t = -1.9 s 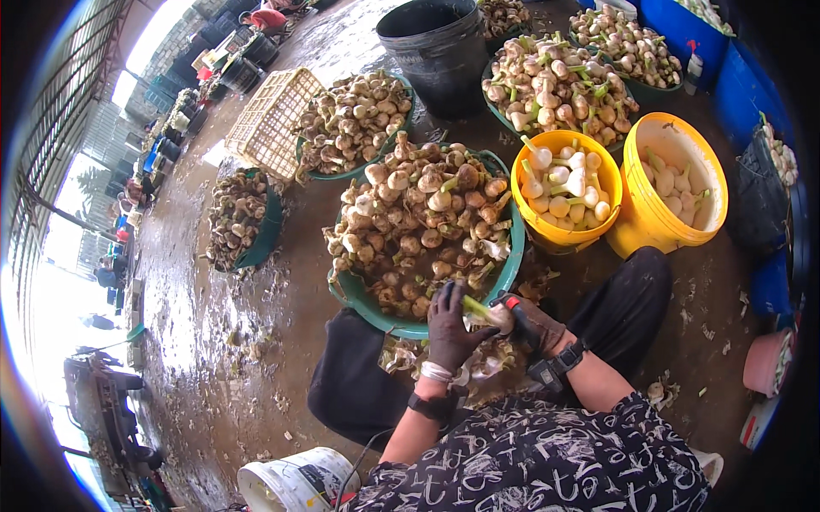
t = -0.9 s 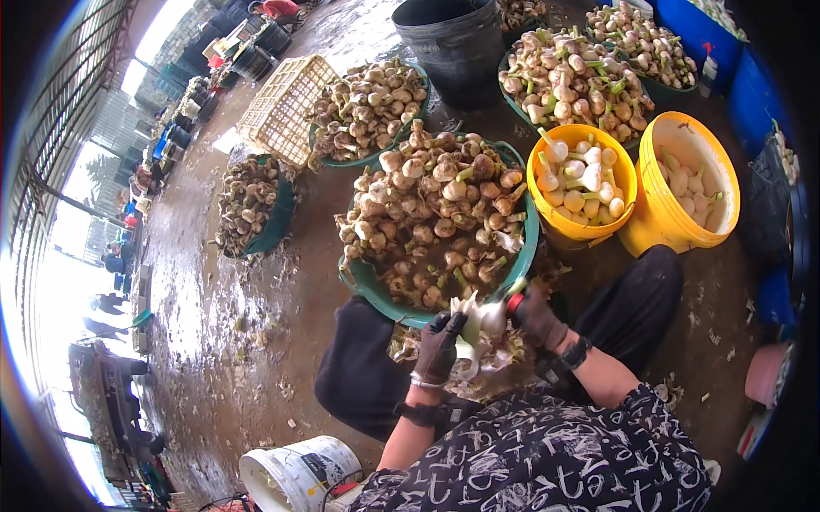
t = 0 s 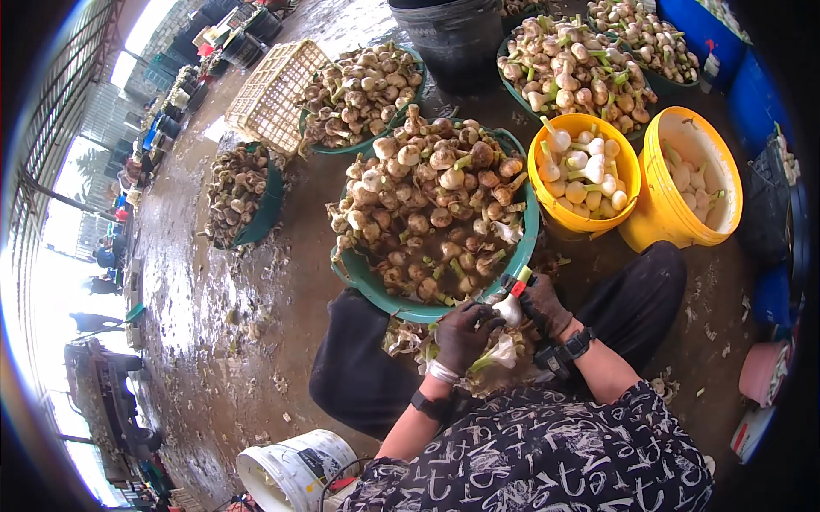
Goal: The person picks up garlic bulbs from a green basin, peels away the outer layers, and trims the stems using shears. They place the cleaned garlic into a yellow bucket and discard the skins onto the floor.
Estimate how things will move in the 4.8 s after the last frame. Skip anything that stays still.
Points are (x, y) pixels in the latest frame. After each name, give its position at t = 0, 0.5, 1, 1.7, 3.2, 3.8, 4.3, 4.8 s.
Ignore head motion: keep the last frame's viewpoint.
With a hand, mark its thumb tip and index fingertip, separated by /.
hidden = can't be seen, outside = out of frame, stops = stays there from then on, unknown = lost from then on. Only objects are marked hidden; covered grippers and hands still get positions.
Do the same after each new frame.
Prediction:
red-handled cutting tool: (516, 288) (537, 272) (559, 257) (508, 303) (533, 282) (514, 305) (537, 272) (521, 291)
garlic bulb with long green stem: (509, 307) (515, 293) hidden hidden (580, 142) stops
garlic bulb with green stem: hidden hidden hidden (494, 302) (515, 291) (502, 298) (517, 287) (512, 299)
left hand: (499, 322)/(493, 311) (493, 310)/(480, 298) (497, 276)/(485, 271) (500, 324)/(487, 302) (491, 356)/(492, 346) (494, 317)/(490, 298) (483, 363)/(468, 360) (511, 313)/(505, 302)
right hand: (507, 279)/(505, 278) (530, 270)/(517, 275) (551, 241)/(532, 260) (497, 299)/(501, 306) (521, 284)/(517, 277) (506, 298)/(503, 286) (524, 275)/(517, 277) (515, 281)/(516, 282)

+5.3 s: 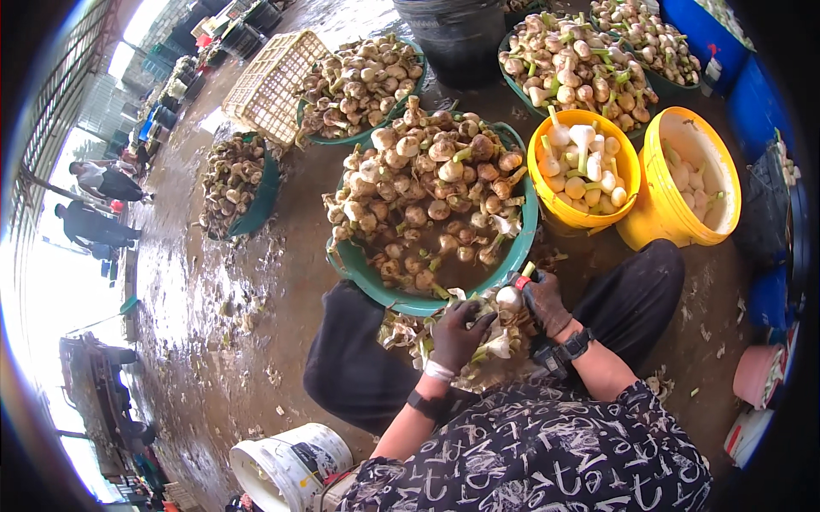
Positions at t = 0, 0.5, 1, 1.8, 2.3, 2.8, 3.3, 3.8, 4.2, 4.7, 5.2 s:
red-handled cutting tool: (520, 282) (526, 274) (516, 290) (527, 289) (540, 278) (533, 280) (516, 285) (532, 286) (521, 310) (524, 313) (518, 317)
garlic bulb with green stem: (509, 297) (510, 293) (504, 310) (501, 290) (508, 279) (619, 164) stops
garlic bulb: hidden hidden hidden hidden hidden hidden (493, 284) (506, 291) (493, 305) stops
left hand: (495, 317)/(483, 305) (486, 340)/(473, 339) (496, 333)/(493, 325) (478, 299)/(475, 294) (459, 303)/(449, 296) (475, 252)/(457, 242) (504, 293)/(497, 279) (509, 298)/(498, 274) (496, 301)/(495, 297) (485, 302)/(486, 292) (473, 296)/(479, 297)
right hand: (514, 273)/(513, 273) (519, 271)/(512, 278) (510, 290)/(508, 292) (520, 278)/(509, 288) (535, 266)/(522, 274) (529, 262)/(512, 271) (508, 277)/(509, 279) (525, 276)/(507, 290) (509, 307)/(502, 298) (509, 314)/(499, 302) (503, 316)/(493, 297)

